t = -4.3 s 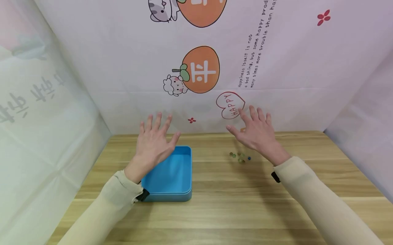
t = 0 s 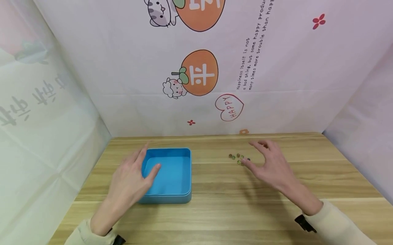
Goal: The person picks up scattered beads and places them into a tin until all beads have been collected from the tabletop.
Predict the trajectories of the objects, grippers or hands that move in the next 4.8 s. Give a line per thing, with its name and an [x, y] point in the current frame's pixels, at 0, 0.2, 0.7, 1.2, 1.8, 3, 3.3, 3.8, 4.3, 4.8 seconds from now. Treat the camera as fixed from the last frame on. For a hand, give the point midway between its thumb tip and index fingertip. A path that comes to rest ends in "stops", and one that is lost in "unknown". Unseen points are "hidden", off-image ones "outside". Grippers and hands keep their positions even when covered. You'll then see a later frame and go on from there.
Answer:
blue square tin: [165, 176] [165, 176] [165, 176] [165, 176] [164, 176] [169, 173] stops
left hand: [157, 155] [153, 160] [148, 173] [147, 180] [148, 185] [153, 183] stops
right hand: [249, 151] [251, 153] [256, 154] [257, 156] [257, 156] [256, 157] [256, 158] [254, 158] stops

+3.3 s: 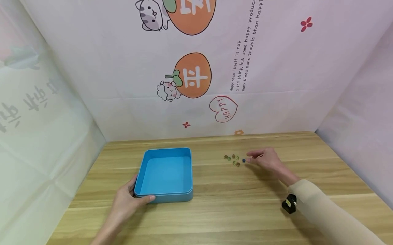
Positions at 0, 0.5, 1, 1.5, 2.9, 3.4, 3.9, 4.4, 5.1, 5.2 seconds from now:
blue glass bead: [244, 161] [244, 161] [244, 160] [244, 160] [236, 154] [227, 150] hidden hidden hidden hidden
right hand: [250, 158] [249, 158] [249, 161] [248, 161] [239, 154] [231, 150] [222, 149] [213, 148] [201, 148] [198, 148]

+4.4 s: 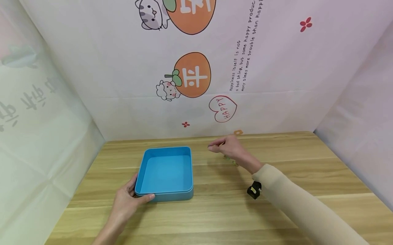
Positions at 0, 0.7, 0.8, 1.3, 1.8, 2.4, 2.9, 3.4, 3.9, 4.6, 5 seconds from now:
right hand: [213, 148] [200, 148] [198, 148] [186, 151] [179, 153] [171, 156] [167, 160] [165, 163] [165, 164] [183, 153] [206, 153]

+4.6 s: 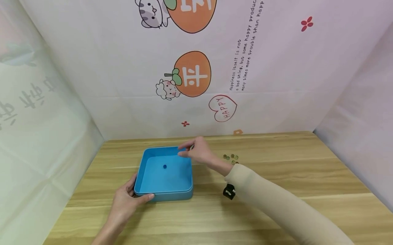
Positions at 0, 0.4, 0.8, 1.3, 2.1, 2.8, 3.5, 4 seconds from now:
right hand: [182, 152] [206, 152] [221, 155] [237, 158] [242, 162] stops

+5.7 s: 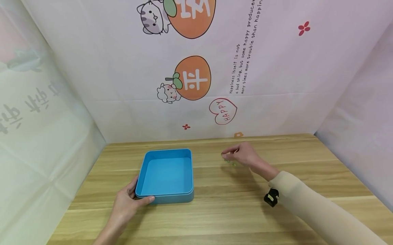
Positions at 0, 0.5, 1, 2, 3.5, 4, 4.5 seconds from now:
brown glass bead: [222, 155] [215, 153] hidden hidden [168, 160] [164, 164] [170, 178]
right hand: [227, 155] [218, 153] [207, 152] [188, 153] [170, 161] [168, 164] [171, 160]

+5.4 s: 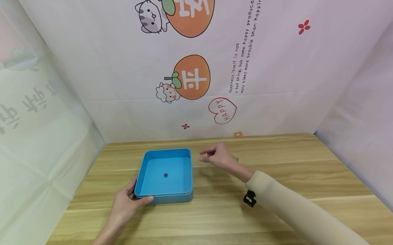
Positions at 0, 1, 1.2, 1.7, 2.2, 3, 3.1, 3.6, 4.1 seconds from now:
right hand: [203, 157] [236, 158] stops

